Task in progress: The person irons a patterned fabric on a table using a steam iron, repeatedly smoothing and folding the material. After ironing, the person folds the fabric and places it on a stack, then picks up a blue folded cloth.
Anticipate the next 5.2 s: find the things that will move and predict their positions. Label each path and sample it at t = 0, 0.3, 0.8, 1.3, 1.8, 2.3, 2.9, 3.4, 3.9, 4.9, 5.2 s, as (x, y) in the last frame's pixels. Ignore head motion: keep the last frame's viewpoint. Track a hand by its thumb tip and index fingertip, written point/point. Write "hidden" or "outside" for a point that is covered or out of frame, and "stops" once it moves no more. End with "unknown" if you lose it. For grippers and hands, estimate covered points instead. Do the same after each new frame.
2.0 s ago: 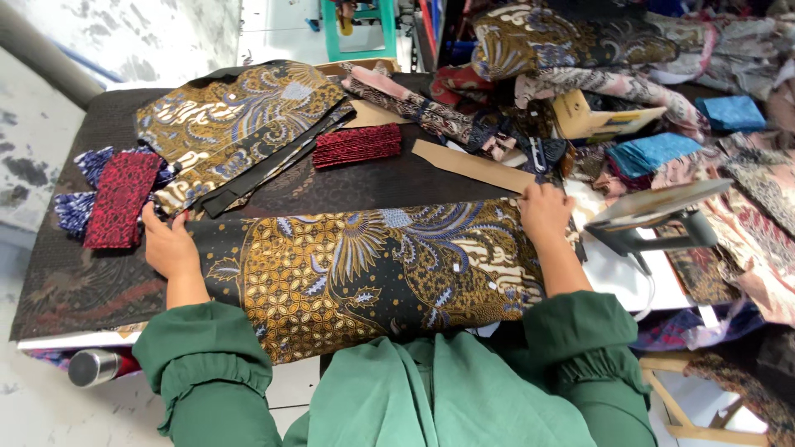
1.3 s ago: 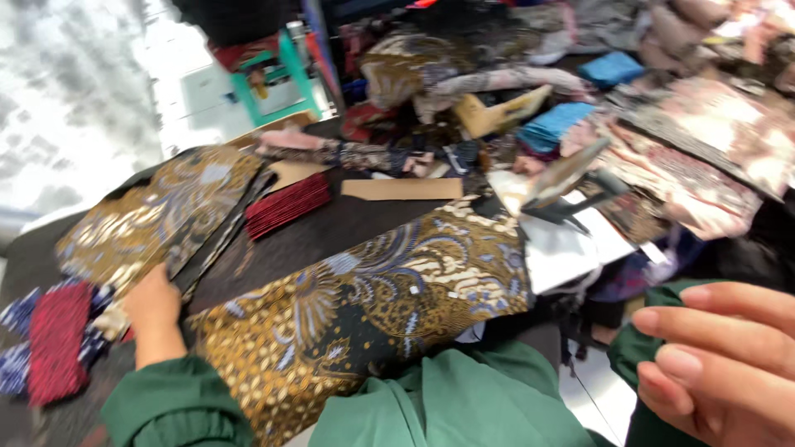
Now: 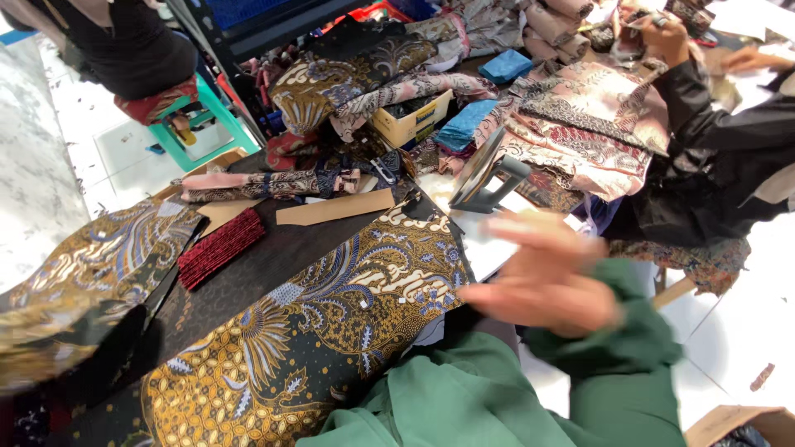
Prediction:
grey steam iron: (489, 176) (489, 176) (489, 176) (489, 176) (489, 176) (489, 176) (489, 176) (489, 176) (489, 176) (482, 169) (473, 212)
black and gold batik fabric panel: hidden (210, 364) (345, 293) (372, 315) (335, 370) (352, 365) (369, 381) (385, 348) (289, 422) (305, 360) (304, 356)
right hand: (448, 307)/(485, 288) (332, 349)/(307, 308) (447, 187)/(461, 186) (537, 218)/(543, 216) (478, 226)/(480, 230) (511, 236)/(509, 230) (474, 249)/(473, 250) (490, 243)/(487, 239) (500, 249)/(497, 249) (484, 158)/(497, 147) (443, 220)/(472, 203)

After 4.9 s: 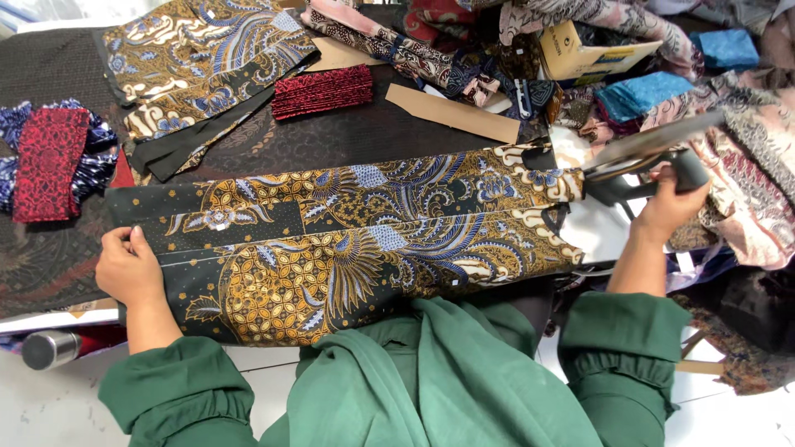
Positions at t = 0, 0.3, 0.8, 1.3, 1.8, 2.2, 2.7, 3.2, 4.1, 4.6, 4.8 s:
grey steam iron: (648, 161) (608, 206) (564, 243) (571, 250) (490, 254) (478, 253) (437, 252) (352, 264) (202, 283) (178, 294) (255, 284)
black and gold batik fabric panel: (354, 258) (354, 254) (349, 256) (351, 256) (351, 255) (343, 257) (329, 246) (291, 243) (258, 221) stops
left hand: (136, 232)/(131, 237) (134, 237)/(131, 241) (138, 246)/(128, 254) (134, 243)/(126, 254) (129, 250)/(122, 264) (127, 250)/(123, 267) (122, 250)/(118, 259) (110, 257)/(109, 263) (24, 301)/(29, 264) (11, 318)/(19, 269) (27, 308)/(31, 268)
right hand: (673, 154)/(698, 148) (576, 201)/(623, 200) (528, 225)/(563, 220) (540, 230)/(575, 223) (453, 242)/(491, 225) (438, 244)/(476, 232) (412, 235)/(424, 212) (317, 253)/(335, 232) (145, 273)/(167, 246) (112, 276)/(137, 250) (207, 266)/(226, 239)

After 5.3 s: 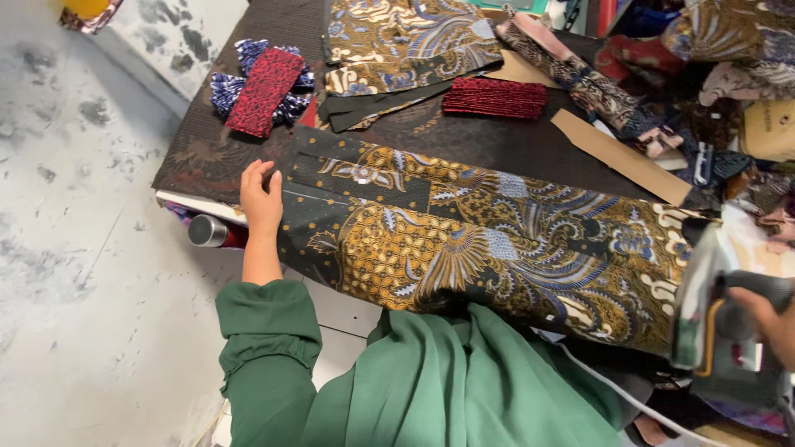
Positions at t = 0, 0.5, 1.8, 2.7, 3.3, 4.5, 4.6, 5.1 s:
grey steam iron: (727, 317) hidden outside outside outside (690, 263) (680, 258) (669, 251)
black and gold batik fabric panel: (472, 248) (469, 247) (435, 296) (445, 222) (444, 220) (445, 230) (437, 227) (455, 245)
left hand: (279, 173)/(274, 164) (306, 179)/(294, 171) (253, 228)/(254, 227) (580, 205)/(576, 202) (610, 239)/(595, 236) (569, 231)/(553, 224) (554, 232)/(535, 225) (539, 225)/(521, 223)

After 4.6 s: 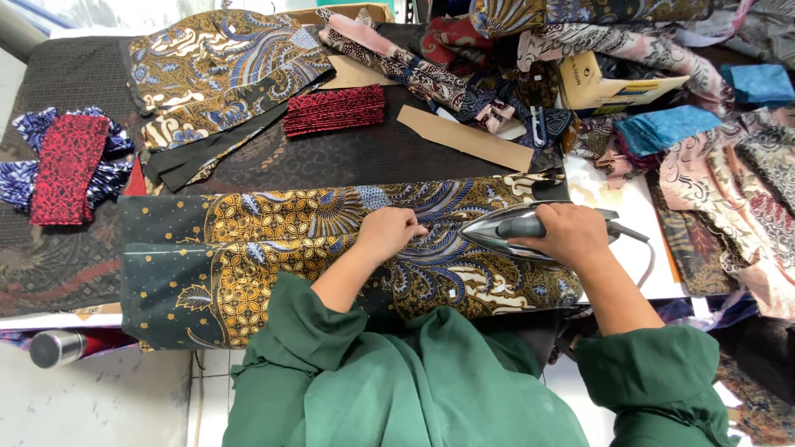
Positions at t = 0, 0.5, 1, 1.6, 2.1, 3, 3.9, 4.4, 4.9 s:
grey steam iron: (524, 231) (515, 227) (462, 237) (417, 241) (411, 240) (360, 249) (259, 251) (222, 252) (175, 256)
black and gold batik fabric panel: (335, 255) (359, 266) (364, 264) (352, 269) (358, 264) (351, 267) (337, 262) (338, 267) (326, 241)
left hand: (428, 234)/(411, 232) (413, 231)/(398, 233) (401, 232)/(389, 232) (325, 247)/(314, 245) (329, 243)/(317, 242) (308, 244)/(297, 240) (187, 252)/(175, 252) (150, 251)/(138, 254) (114, 238)/(110, 259)
right hand: (511, 242)/(547, 228) (503, 235)/(539, 220) (453, 247)/(485, 227) (404, 254)/(436, 233) (398, 249)/(431, 229) (348, 259)/(378, 238) (248, 258)/(271, 232) (212, 257)/(234, 234) (165, 260)/(188, 238)

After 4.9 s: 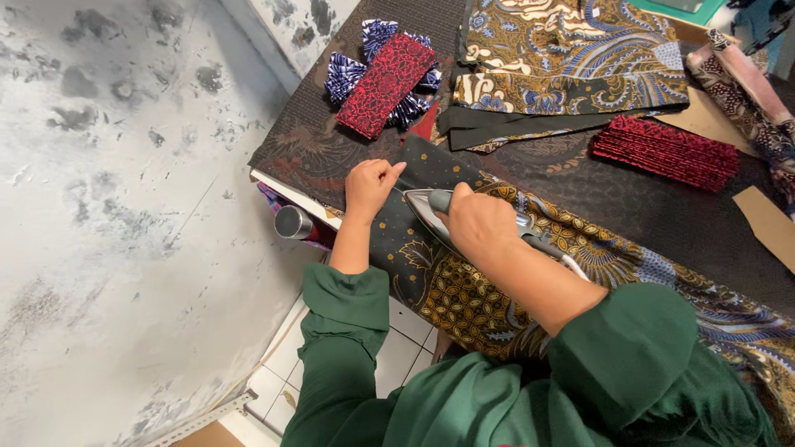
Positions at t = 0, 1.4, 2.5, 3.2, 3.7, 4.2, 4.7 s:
grey steam iron: (453, 220) (547, 279) outside outside outside stops
black and gold batik fabric panel: (547, 267) (573, 307) (573, 307) (573, 307) (563, 327) (574, 297) (591, 308)
left hand: (401, 164)/(385, 178) (409, 175)/(394, 141) (562, 299)/(568, 287) (536, 260)/(522, 248) (368, 212)/(367, 209) (429, 129)/(426, 115) (442, 122)/(429, 105)
right hand: (439, 214)/(467, 207) (530, 277)/(564, 266) outside outside outside outside outside

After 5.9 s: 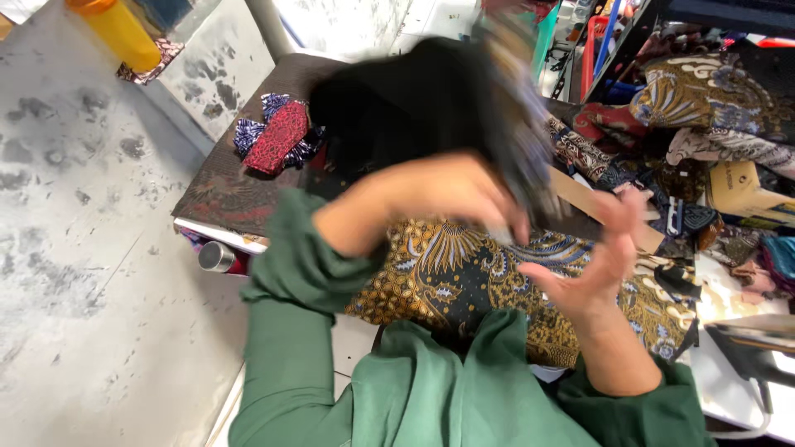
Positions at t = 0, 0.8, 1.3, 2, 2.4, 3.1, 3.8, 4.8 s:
grey steam iron: (758, 348) (758, 348) (758, 348) (758, 348) outside (720, 332) (656, 313) (508, 266)
black and gold batik fabric panel: (435, 124) (561, 262) (506, 297) (472, 293) (462, 284) (450, 287) (451, 290) (444, 273)
left hand: (487, 224)/(503, 229) (285, 147)/(305, 133) (272, 146)/(257, 149) (309, 207)/(297, 220) (311, 202)/(300, 211) (303, 204)/(297, 211) (298, 205)/(294, 213) (289, 200)/(287, 208)

